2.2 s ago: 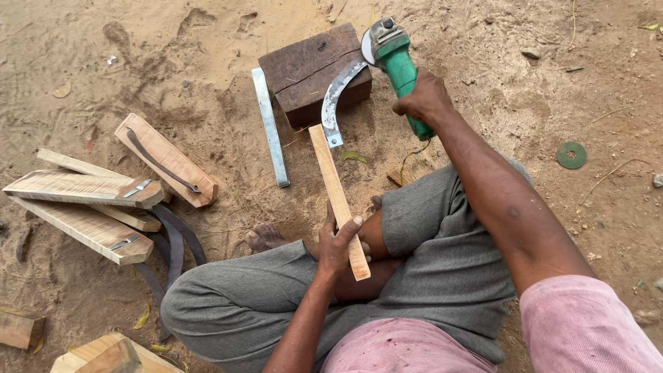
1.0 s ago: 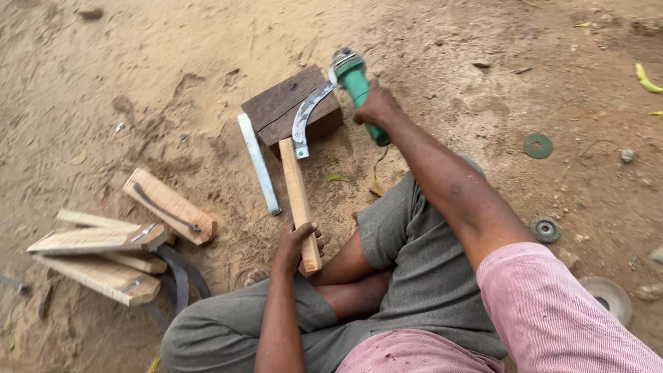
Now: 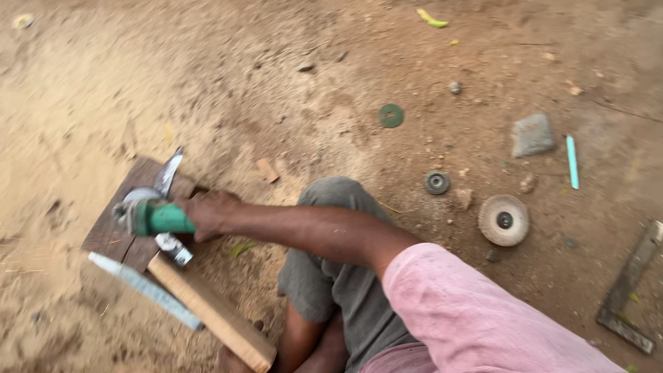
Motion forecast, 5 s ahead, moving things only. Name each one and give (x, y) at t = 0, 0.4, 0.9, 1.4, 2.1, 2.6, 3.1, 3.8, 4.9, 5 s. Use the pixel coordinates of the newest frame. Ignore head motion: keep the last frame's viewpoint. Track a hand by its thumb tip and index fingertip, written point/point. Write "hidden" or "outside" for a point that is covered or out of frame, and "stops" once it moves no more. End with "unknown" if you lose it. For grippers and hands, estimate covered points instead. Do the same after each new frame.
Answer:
green angle grinder: (169, 218) (202, 153) (202, 150) (217, 147) (200, 186) (196, 185) (201, 209) (205, 204) (185, 160) (185, 161)
wooden board with curved metal blade: (202, 304) (205, 288) (206, 289) (207, 284) (207, 283) (204, 288) (203, 292) (219, 297) stops
left hand: (264, 287)/(266, 286) (249, 313)/(246, 306) (249, 319)/(222, 302) (250, 318)/(218, 302) (250, 318)/(220, 305) (245, 316)/(227, 300) (241, 313)/(230, 304) (260, 310)/(251, 302) (265, 305)/(248, 299) (265, 303)/(241, 301)
right hand: (205, 233)/(185, 205) (217, 187)/(212, 157) (220, 184)/(215, 147) (229, 175)/(222, 141) (235, 199)/(216, 170) (226, 208)/(210, 179) (235, 225)/(219, 196) (236, 220)/(214, 188) (214, 190)/(202, 158) (213, 189)/(200, 155)

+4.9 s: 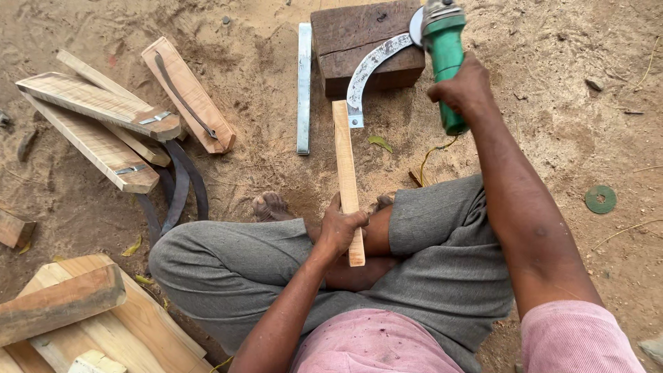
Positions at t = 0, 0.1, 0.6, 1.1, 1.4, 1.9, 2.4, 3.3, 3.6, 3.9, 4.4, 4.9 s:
green angle grinder: (446, 54) (445, 53) (424, 69) (451, 61) (412, 92) (468, 58) (442, 76) (411, 101) (410, 92) (415, 79) (421, 77) (407, 93)
left hand: (364, 217)/(352, 195) (368, 217)/(350, 192) (370, 215)/(353, 189) (370, 217)/(353, 190) (373, 218)/(358, 191) (368, 219)/(356, 190) (364, 214)/(357, 195) (357, 216)/(354, 215) (366, 219)/(365, 217) (368, 221)/(369, 219) (368, 223)/(364, 214) (364, 225)/(360, 215)
right hand: (431, 101)/(454, 67) (432, 98)/(456, 63) (429, 112)/(446, 75) (438, 100)/(462, 70) (421, 133)/(432, 97) (449, 98)/(476, 67) (436, 116)/(453, 81) (414, 146)/(421, 107) (408, 136)/(420, 98) (410, 128)/(425, 90) (417, 116)/(438, 80) (415, 137)/(421, 99)

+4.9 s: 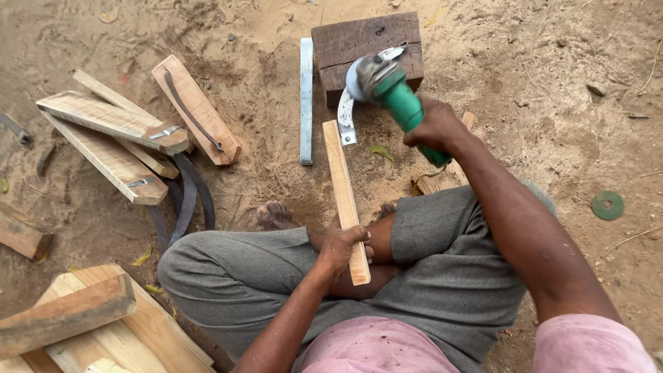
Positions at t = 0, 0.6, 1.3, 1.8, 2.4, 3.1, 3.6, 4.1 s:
green angle grinder: (401, 104) (434, 85) (445, 87) (414, 92) (424, 97) (435, 93) (420, 92) (424, 80)
wooden board with curved metal blade: (344, 191) (330, 201) (311, 135) (325, 120) stops
left hand: (362, 229)/(358, 221) (352, 235)/(349, 230) (275, 136)/(281, 139) (294, 127)/(298, 133) (291, 126)/(294, 131) stops
right hand: (410, 144)/(414, 109) (426, 121)/(439, 98) (434, 124)/(447, 100) (414, 133)/(431, 100) (422, 136)/(439, 99) (431, 139)/(453, 103) (413, 133)/(433, 101) (421, 119)/(441, 91)

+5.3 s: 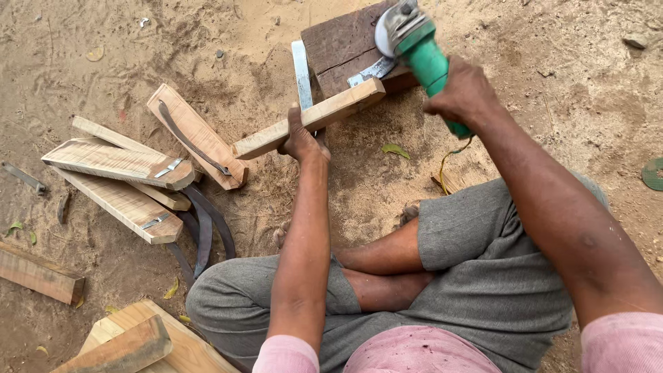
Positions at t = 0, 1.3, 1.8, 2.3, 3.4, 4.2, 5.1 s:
green angle grinder: (427, 63) (409, 90) (429, 6) (413, 26) (432, 63) (411, 91) (403, 81)
wooden board with curved metal blade: (317, 116) (289, 130) (287, 130) (286, 130) (280, 121) stops
left hand: (293, 108)/(290, 119) (269, 118)/(249, 123) (268, 119)/(245, 124) (266, 118)/(253, 121) (264, 108)/(238, 117) (266, 109)/(246, 114) (266, 114)/(240, 126)
right hand: (431, 111)/(447, 74) (431, 135)/(437, 104) (438, 59)/(452, 27) (421, 69)/(438, 37) (439, 111)/(453, 77) (427, 130)/(436, 99) (423, 124)/(430, 97)

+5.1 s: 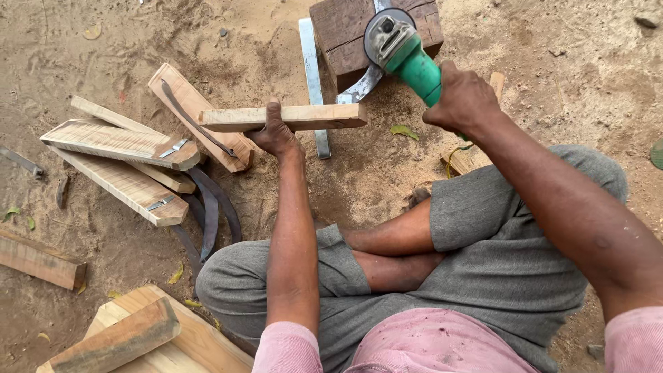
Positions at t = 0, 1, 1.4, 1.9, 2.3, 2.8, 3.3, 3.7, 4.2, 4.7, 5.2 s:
green angle grinder: (417, 72) (441, 38) (443, 61) (443, 77) (429, 89) (429, 56) (430, 81) (435, 34) (437, 95) (435, 49) (412, 103)
wooden board with curved metal blade: (290, 117) (277, 116) (272, 111) (272, 104) (273, 107) (273, 108) (276, 112) stops
left hand: (275, 105)/(247, 117) (263, 96)/(250, 93) (259, 89)/(249, 87) (259, 83)/(247, 83) (261, 87)/(249, 85) (261, 87)/(251, 87) (263, 89)/(251, 89) (262, 90)/(254, 90) (261, 93)/(252, 94) (260, 92)/(255, 93) (266, 97)/(229, 96)
right hand: (437, 116)/(445, 88) (452, 84)/(463, 52) (457, 101)/(463, 68) (456, 123)/(468, 90) (451, 130)/(458, 99) (445, 101)/(457, 65) (456, 120)/(461, 93) (445, 78)/(462, 45) (456, 133)/(463, 103) (454, 88)/(462, 52) (435, 144)/(437, 115)

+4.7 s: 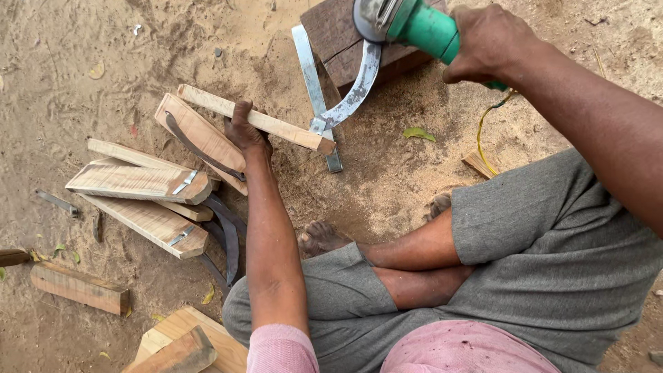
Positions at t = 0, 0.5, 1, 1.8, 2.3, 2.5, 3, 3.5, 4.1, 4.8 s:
green angle grinder: (430, 30) (405, 99) (416, 48) outside outside outside outside outside (476, 3) (478, 8)
wooden board with curved metal blade: (264, 122) (263, 123) (263, 124) (268, 136) (186, 112) (249, 132) (362, 155) (350, 199) (387, 185) (388, 178)
left hand: (246, 102)/(241, 103) (250, 108)/(215, 110) (249, 107)/(213, 105) (261, 110)/(220, 106) (126, 106)/(88, 100) (175, 163)/(190, 129) (379, 181)/(349, 147) (392, 241)/(328, 189) (413, 219)/(376, 177) (411, 214)/(383, 168)
right hand: (455, 74)/(463, 29) (435, 144)/(436, 108) (445, 92)/(449, 57) (488, 45)/outside (528, 39)/outside (537, 41)/outside (538, 25)/outside (516, 27)/outside (475, 61)/(495, 25) (475, 67)/(499, 29)

